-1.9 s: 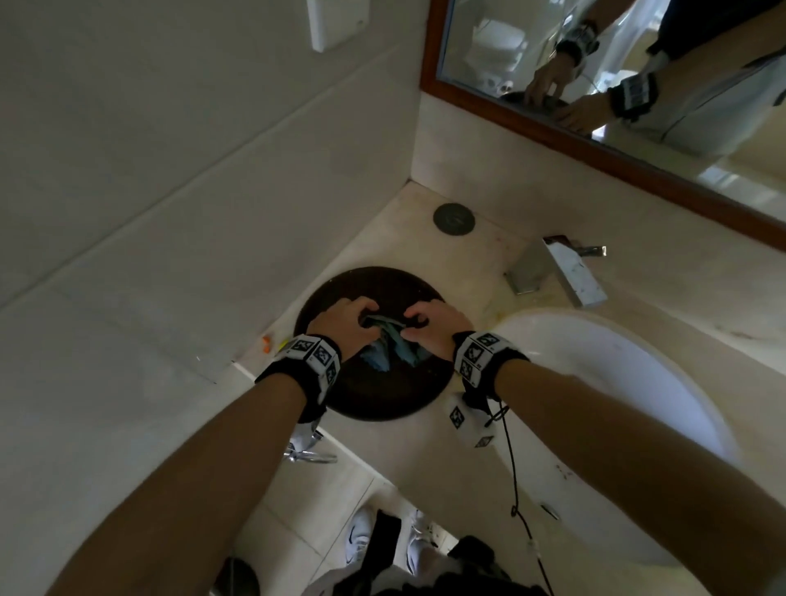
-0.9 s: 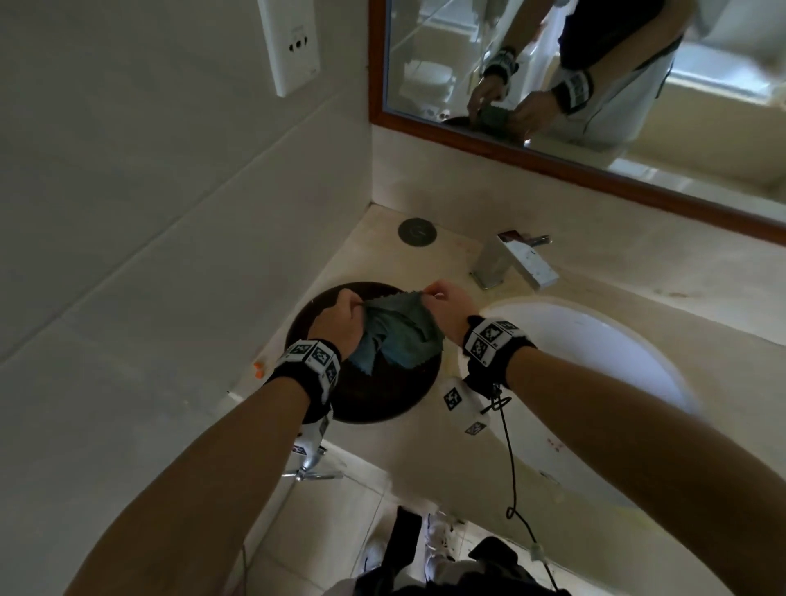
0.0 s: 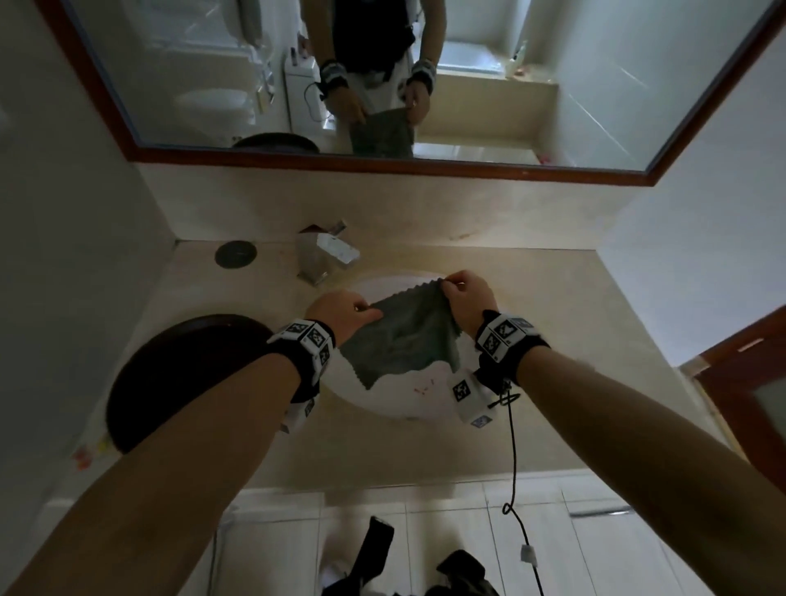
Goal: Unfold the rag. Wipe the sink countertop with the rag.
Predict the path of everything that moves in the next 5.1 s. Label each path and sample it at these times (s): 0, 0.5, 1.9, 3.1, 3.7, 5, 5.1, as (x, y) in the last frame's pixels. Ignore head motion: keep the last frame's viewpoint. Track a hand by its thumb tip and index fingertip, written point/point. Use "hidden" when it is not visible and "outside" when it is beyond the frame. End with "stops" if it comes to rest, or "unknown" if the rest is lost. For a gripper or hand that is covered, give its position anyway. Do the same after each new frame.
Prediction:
dark green rag: (405, 333) (529, 324) (556, 307) (538, 368) (526, 330) (528, 376) (529, 367)
left hand: (381, 311)/(366, 322) (486, 290)/(476, 299) (538, 323)/(528, 332) (478, 350)/(473, 345) (462, 318)/(451, 311) (466, 351)/(456, 337) (467, 350)/(456, 336)
right hand: (444, 278)/(443, 282) (564, 276)/(558, 280) (584, 314)/(582, 324) (500, 375)/(525, 342) (505, 336)/(514, 312) (503, 375)/(515, 354) (507, 369)/(515, 347)

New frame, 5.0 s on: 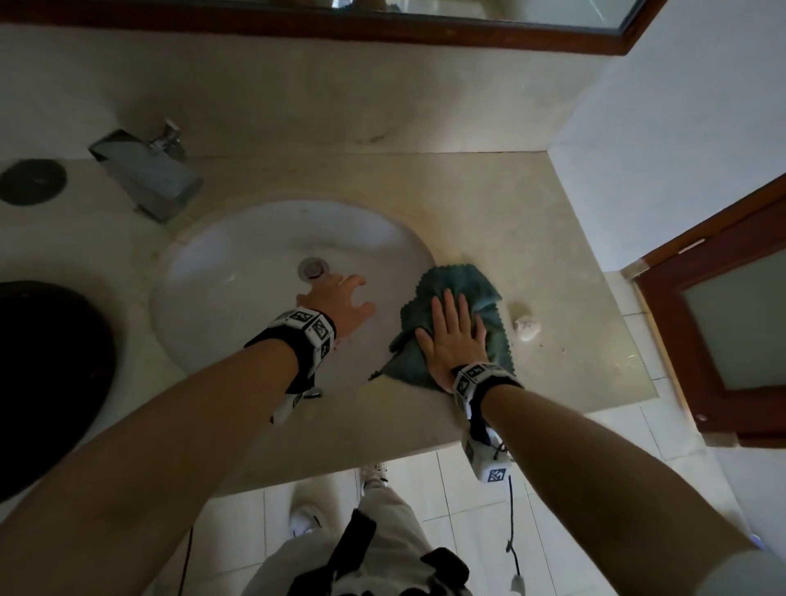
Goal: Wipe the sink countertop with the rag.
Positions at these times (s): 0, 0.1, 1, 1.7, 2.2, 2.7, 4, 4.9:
dark green rag: (450, 326) (451, 314) (438, 222) (456, 304) (436, 238) (356, 186) (384, 201) (302, 186)
left hand: (373, 303)/(363, 281) (375, 300)/(365, 280) (374, 260)/(359, 244) (362, 282)/(350, 261) (343, 245)/(330, 232) (297, 230)/(283, 227) (267, 227)/(255, 217) (233, 239)/(219, 228)
right hand: (419, 328)/(436, 297) (424, 319)/(437, 289) (428, 229)/(430, 204) (431, 309)/(446, 281) (418, 249)/(427, 216) (340, 202)/(336, 173) (370, 221)/(359, 185) (290, 202)/(281, 174)

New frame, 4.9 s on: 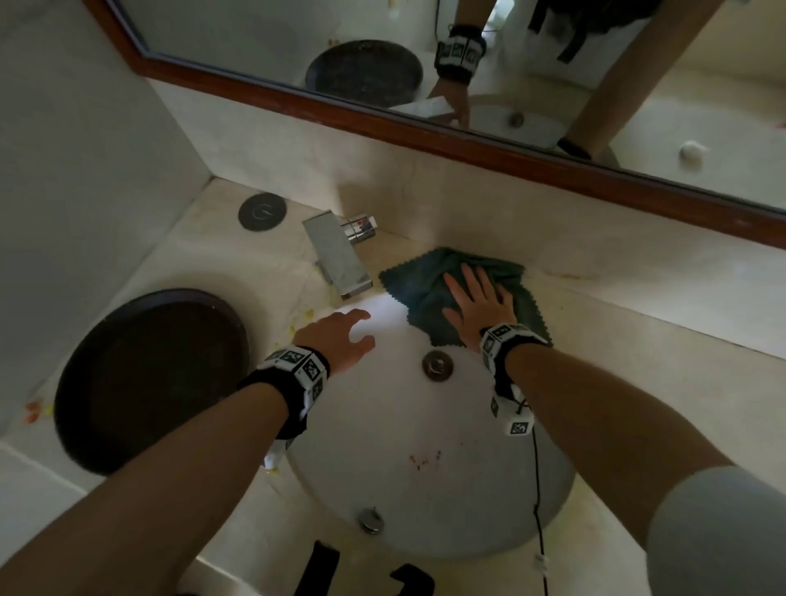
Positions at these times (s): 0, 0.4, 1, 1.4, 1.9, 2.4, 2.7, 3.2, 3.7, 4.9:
dark green rag: (463, 294) (461, 292) (388, 283) (333, 305) (304, 322) (299, 324) (285, 346) (279, 450) (272, 418) (305, 500)
left hand: (375, 332)/(369, 310) (341, 329)/(328, 297) (261, 345)/(243, 309) (239, 368)/(224, 330) (217, 386)/(205, 348) (204, 386)/(187, 349) (192, 403)/(180, 362) (187, 451)/(184, 402) (207, 426)/(201, 379) (225, 497)/(230, 439)
right hand: (445, 306)/(449, 273) (436, 294)/(450, 267) (350, 292)/(368, 264) (309, 318)/(317, 294) (280, 323)/(290, 309) (270, 334)/(275, 305) (260, 375)/(263, 340) (274, 471)/(281, 433) (262, 434)/(273, 393) (293, 507)/(316, 462)

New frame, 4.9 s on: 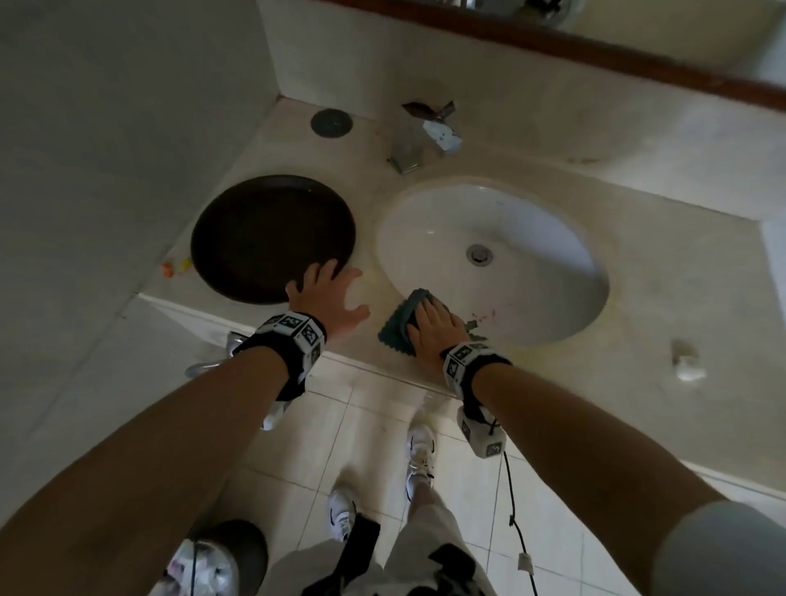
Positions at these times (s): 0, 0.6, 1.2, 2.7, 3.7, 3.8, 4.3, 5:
dark green rag: (415, 323) (424, 319) (384, 288) (606, 316) (525, 364) (542, 364) (626, 314) (636, 299)
left hand: (367, 305)/(360, 269) (348, 299)/(338, 264) (337, 284)/(326, 252) (494, 310)/(491, 281) (460, 340)/(465, 305) (479, 341)/(482, 306) (537, 304)/(534, 278) (550, 284)/(545, 261)
right hand: (410, 324)/(417, 299) (415, 318)/(423, 292) (373, 295)/(381, 266) (572, 324)/(581, 300) (498, 364)/(524, 337) (514, 363)/(538, 338) (591, 315)/(610, 294) (597, 302)/(617, 284)

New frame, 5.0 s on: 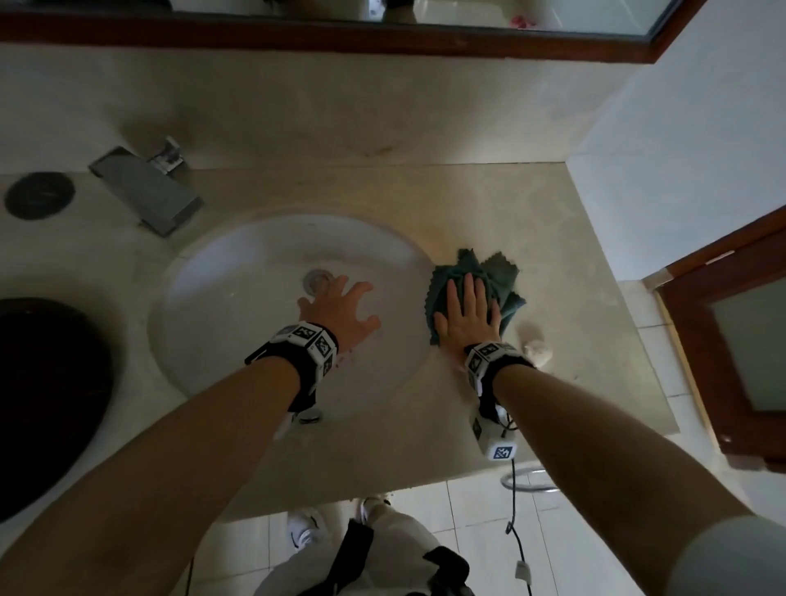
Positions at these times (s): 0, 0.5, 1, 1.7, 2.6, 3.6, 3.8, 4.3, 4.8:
dark green rag: (472, 294) (464, 359) (472, 273) (444, 229) (471, 345) (378, 199) (355, 194) (451, 257) (461, 355)
left hand: (379, 317)/(370, 286) (387, 336)/(381, 298) (375, 289)/(365, 261) (354, 278)/(344, 252) (375, 320)/(370, 283) (288, 254)/(273, 232) (271, 252)/(257, 230) (319, 288)/(306, 255) (354, 333)/(350, 300)
right hand: (437, 312)/(452, 281) (428, 371)/(455, 341) (437, 291)/(456, 260) (415, 251)/(430, 221) (435, 356)/(458, 326) (347, 244)/(346, 197) (329, 232)/(321, 195) (425, 276)/(430, 245) (421, 360)/(444, 330)

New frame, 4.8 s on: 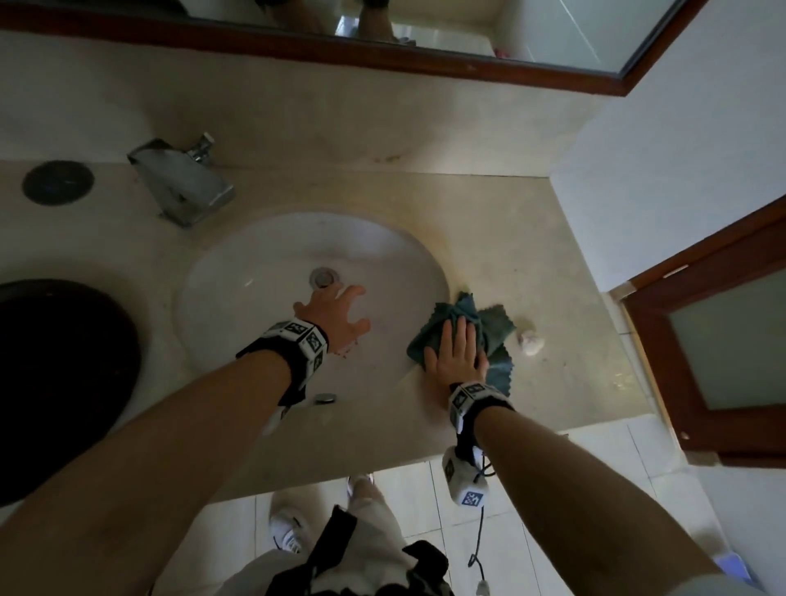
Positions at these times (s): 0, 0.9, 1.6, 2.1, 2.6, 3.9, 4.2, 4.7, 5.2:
dark green rag: (464, 342) (444, 234) (350, 194) (262, 205) (175, 257) (151, 274) (147, 291) (210, 369) (353, 387)
left hand: (370, 319)/(364, 290) (337, 253)/(327, 230) (266, 239)/(253, 221) (155, 275)/(133, 251) (129, 325)/(103, 301) (109, 326)/(81, 304) (106, 340)/(79, 313) (146, 383)/(127, 348) (266, 371)/(260, 334)
right hand: (428, 346)/(448, 319) (419, 248)/(424, 222) (329, 211)/(326, 185) (236, 239)/(234, 224) (169, 299)/(148, 286) (147, 289)/(126, 276) (154, 324)/(133, 309) (210, 404)/(196, 383) (344, 409)/(333, 378)

